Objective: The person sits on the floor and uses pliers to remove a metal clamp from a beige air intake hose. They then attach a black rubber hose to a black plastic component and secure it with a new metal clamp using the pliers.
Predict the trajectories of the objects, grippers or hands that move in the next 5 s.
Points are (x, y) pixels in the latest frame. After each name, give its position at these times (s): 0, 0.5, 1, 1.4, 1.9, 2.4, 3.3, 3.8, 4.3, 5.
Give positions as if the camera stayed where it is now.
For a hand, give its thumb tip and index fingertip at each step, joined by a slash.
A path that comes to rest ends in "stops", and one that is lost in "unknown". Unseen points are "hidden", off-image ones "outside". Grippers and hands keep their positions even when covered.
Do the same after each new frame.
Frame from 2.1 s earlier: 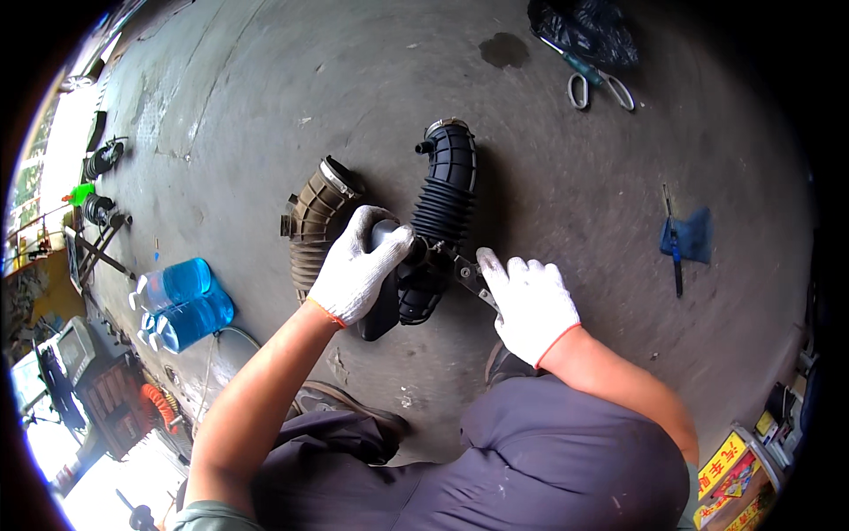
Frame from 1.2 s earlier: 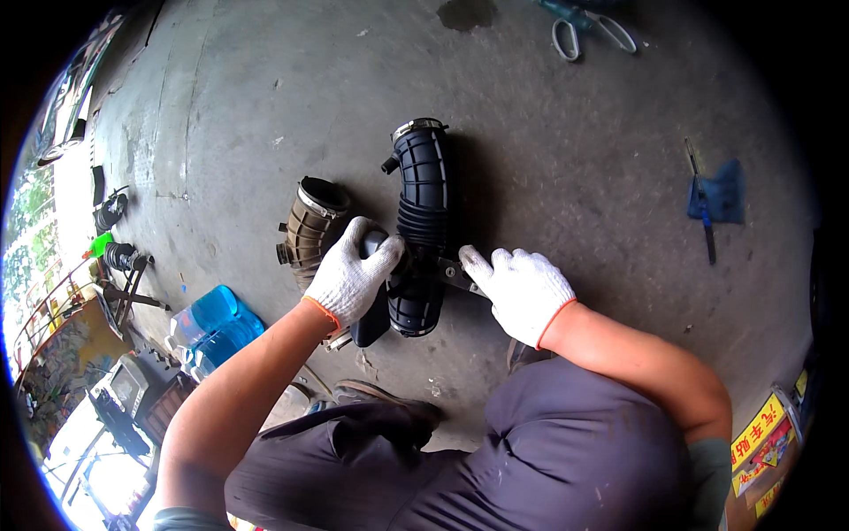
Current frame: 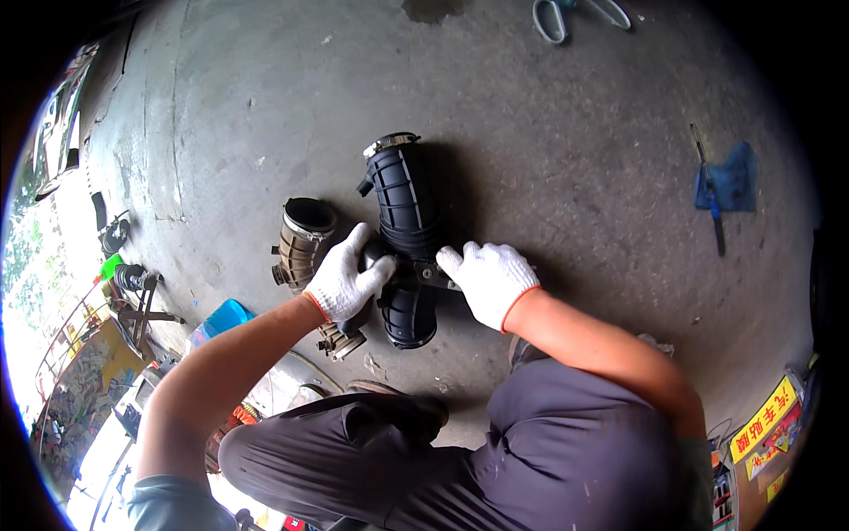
black ribbed rubber intake hose: (407, 240) (416, 239) (421, 243) (442, 252) (463, 258) (463, 258) (463, 258) (463, 258) (417, 249) (399, 248)
black plastic resonator chamber: (363, 289) (375, 305) (371, 312) (390, 328) (393, 348) (462, 347) (404, 338) (377, 333) (387, 330) (364, 305)
red-handled hose clamp pliers: (443, 277) (463, 274) (467, 289) (472, 304) (513, 317) (568, 312) (518, 299) (484, 312) (479, 312) (444, 302)
metal spring hose clamp: (402, 272) (407, 270) (409, 279) (418, 302) (453, 317) (519, 285) (450, 279) (416, 291) (416, 291) hidden
left hand: (392, 264)/(378, 251) (384, 242)/(392, 247) (397, 266)/(391, 258) (411, 281)/(415, 274) (404, 298)/(418, 291) (469, 366)/(477, 307) (417, 345)/(410, 302) (403, 282)/(406, 272) (410, 279)/(389, 281) (384, 258)/(383, 257)
right hand: (465, 273)/(454, 255) (482, 266)/(463, 245) (489, 297)/(467, 261) (496, 313)/(479, 285) (528, 320)/(515, 293) (565, 322)/(565, 296) (534, 311)/(525, 282) (500, 314)/(494, 295) (493, 315)/(487, 297) (466, 309)/(454, 283)

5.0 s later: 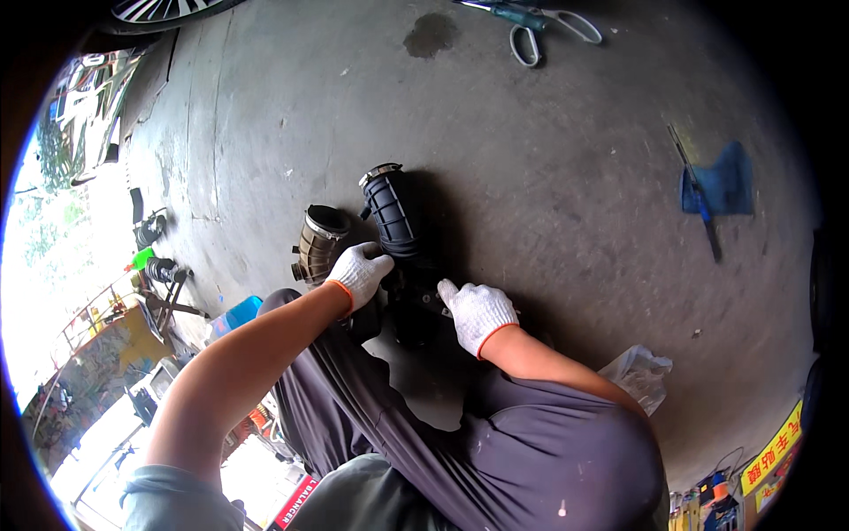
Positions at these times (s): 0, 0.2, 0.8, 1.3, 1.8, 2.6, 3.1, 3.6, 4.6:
black ribbed rubber intake hose: (405, 252) (410, 251) (413, 254) (413, 254) (408, 254) (408, 255) (411, 255) (410, 261) (418, 267)
black plastic resonator chamber: (370, 300) (369, 298) (377, 280) (372, 305) (365, 303) (367, 296) (375, 291) (379, 315) (391, 331)
metal spring hose clamp: hidden hidden hidden hidden hidden hidden (394, 281) (401, 287) (390, 302)
left hand: (389, 259)/(391, 260) (391, 263)/(390, 259) (391, 269)/(384, 250) (395, 249)/(380, 245) (384, 266)/(372, 255) (397, 301)/(365, 277) (397, 304)/(365, 274) (401, 283)/(380, 286) (385, 299)/(390, 298)
right hand: (461, 311)/(452, 288) (458, 300)/(452, 283) (462, 299)/(452, 279) (465, 303)/(453, 277) (452, 293)/(444, 279) (455, 289)/(448, 276) (448, 291)/(446, 281) (456, 287)/(451, 274) (467, 306)/(454, 286)

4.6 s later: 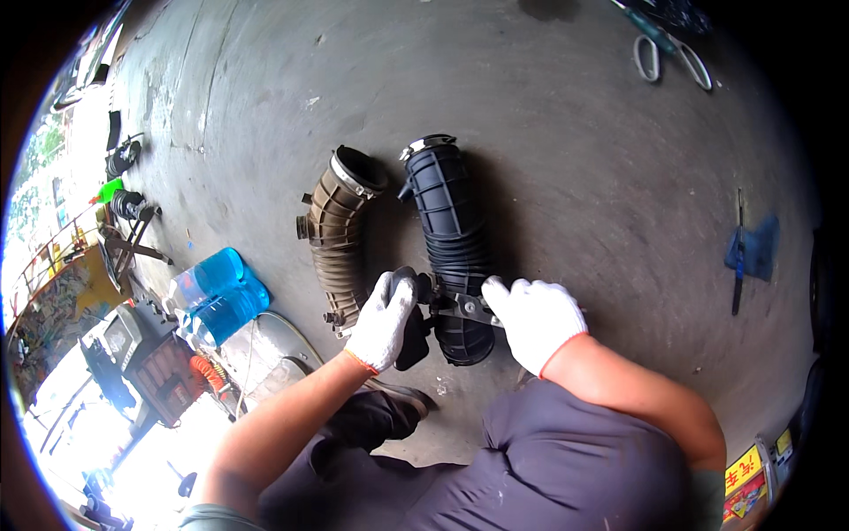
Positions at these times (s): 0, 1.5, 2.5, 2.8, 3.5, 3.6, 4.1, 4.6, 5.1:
black ribbed rubber intake hose: (456, 251) (466, 254) (415, 251) (412, 269) (397, 280) (408, 274) (463, 266) (470, 267) (471, 273)
black plastic resonator chamber: (413, 323) (435, 332) (353, 369) (366, 391) (371, 406) (378, 391) (429, 339) (442, 343) (442, 318)
red-handled hose clamp pliers: (484, 312) (517, 317) (472, 345) (476, 360) (448, 379) (456, 357) (505, 334) (512, 326) (510, 328)
metal spring hose clamp: (432, 295) (462, 300) (384, 331) (385, 348) (374, 396) (381, 369) (447, 314) (460, 308) (462, 314)
left hand: (413, 283)/(413, 281) (425, 302)/(457, 266) (310, 336)/(377, 265) (329, 384)/(384, 275) (357, 337)/(393, 288) (357, 332)/(387, 275) (446, 330)/(423, 297) (452, 294)/(453, 300) (466, 331)/(447, 302)
right hand: (513, 310)/(499, 284) (543, 320)/(525, 289) (508, 342)/(488, 304) (502, 351)/(488, 315) (473, 348)/(487, 336) (480, 328)/(486, 313) (520, 325)/(512, 293) stops

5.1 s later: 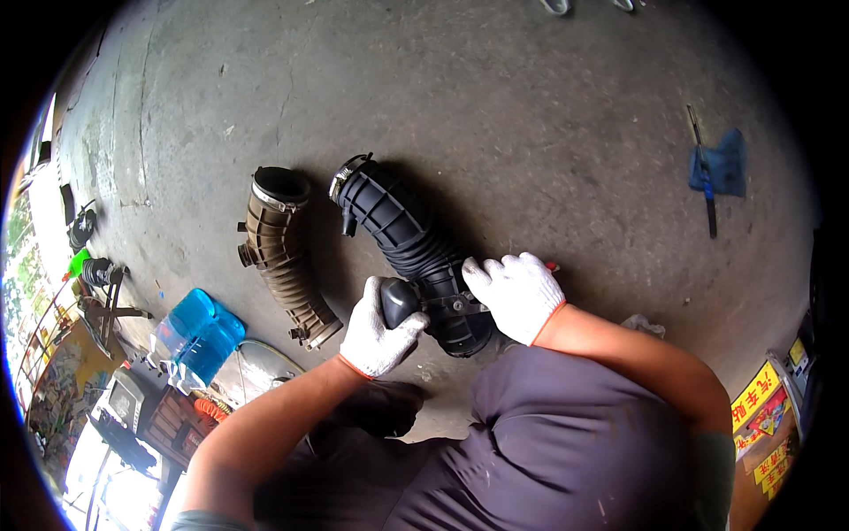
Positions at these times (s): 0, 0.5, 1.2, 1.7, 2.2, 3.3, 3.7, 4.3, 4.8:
black ribbed rubber intake hose: (419, 258) (421, 256) (428, 247) (431, 249) (420, 275) (437, 275) stops
black plastic resonator chamber: (399, 309) (412, 304) (439, 297) (440, 299) (403, 336) (433, 342) (432, 330) (434, 326) (431, 334)
red-handled hose clamp pliers: (474, 303) (489, 304) (520, 275) (522, 276) (477, 316) (493, 300) (488, 306) (495, 299) (488, 295)
metal spring hose clamp: (422, 300) (436, 296) (462, 280) (464, 283) (428, 328) (448, 318) stops
left hand: (426, 317)/(402, 292) (437, 319)/(411, 277) (464, 299)/(432, 281) (469, 306)/(422, 280) (428, 358)/(402, 314) (442, 349)/(452, 322) (453, 334)/(434, 303) (453, 331)/(432, 289) (449, 341)/(432, 311)
right hand: (485, 293)/(472, 261) (505, 301)/(489, 260) (532, 263)/(514, 244) (533, 262)/(518, 243) (494, 297)/(487, 279) (505, 284)/(492, 265) (502, 291)/(489, 271) (510, 286)/(496, 270) (501, 275)/(502, 270)

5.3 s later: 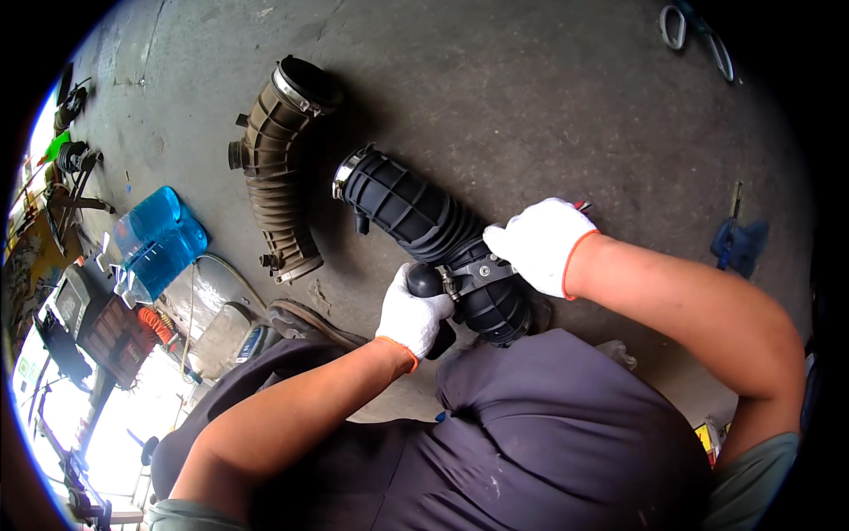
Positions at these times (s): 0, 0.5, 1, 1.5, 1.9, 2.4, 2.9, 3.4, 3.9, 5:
black ribbed rubber intake hose: (448, 236) (448, 238) (446, 242) (443, 248) (447, 247) (415, 251) (364, 188) (494, 94) (489, 141) (472, 132)
black plastic resonator chamber: (428, 300) (422, 300) (423, 304) (422, 313) (423, 314) (394, 326) (316, 309) (277, 291) (339, 286) (360, 279)
red-handled hose clamp pliers: (499, 267) (494, 273) (489, 277) (494, 292) (495, 297) (513, 307) (622, 256) stops
metal spring hose clamp: (447, 281) (444, 285) (440, 291) (444, 306) (445, 307) (418, 317) (353, 293) (351, 275) (388, 249) (407, 214)
left hand: (449, 300)/(438, 270) (443, 304)/(435, 272) (444, 307)/(431, 286) (441, 323)/(425, 296) (447, 320)/(426, 299) (421, 335)/(396, 307) (358, 336)/(324, 273) (318, 360)/(287, 195) (335, 256)/(357, 200) (358, 239)/(379, 211)
right hand: (513, 250)/(509, 242) (513, 257)/(506, 244) (509, 257)/(507, 248) (515, 277)/(509, 260) (519, 279)/(520, 269) (542, 278)/(532, 243) (431, 298)/(409, 229) (412, 369)/(450, 180) (429, 319)/(523, 162) (471, 227)/(495, 134)

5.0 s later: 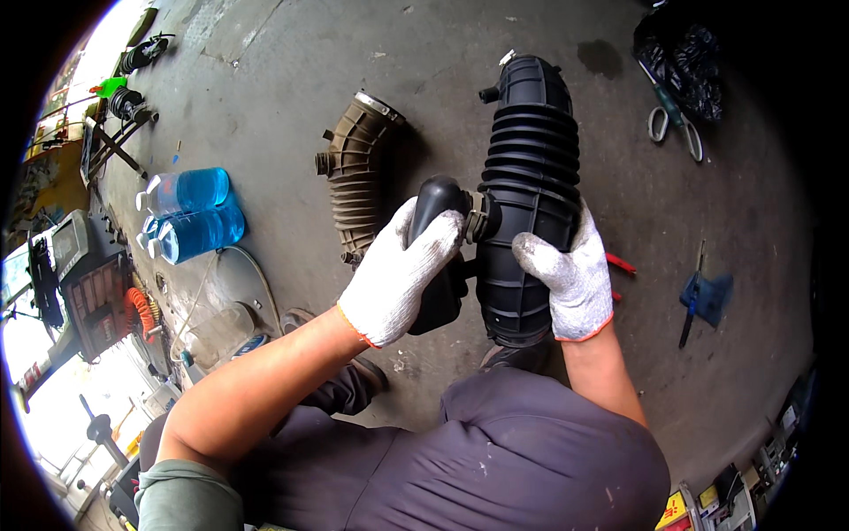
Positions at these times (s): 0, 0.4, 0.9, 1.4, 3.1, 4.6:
black ribbed rubber intake hose: (531, 174) (537, 167) (540, 184) (585, 199) (567, 214) (476, 240)
black plastic resonator chamber: (438, 255) (445, 250) (446, 242) (468, 244) (465, 264) (354, 253)
metal spring hose clamp: (479, 218) (483, 214) (484, 222) (530, 231) (513, 249) (429, 240)
left hand: (456, 217)/(458, 214) (449, 214)/(444, 186) (449, 219)/(451, 212) (481, 207)/(489, 199) (459, 190)/(489, 208) (397, 246)/(423, 208)
right hand: (519, 234)/(537, 183) (516, 237)/(536, 183) (491, 260)/(548, 203) (604, 285)/(566, 223) (576, 270)/(549, 233) (498, 310)/(503, 264)

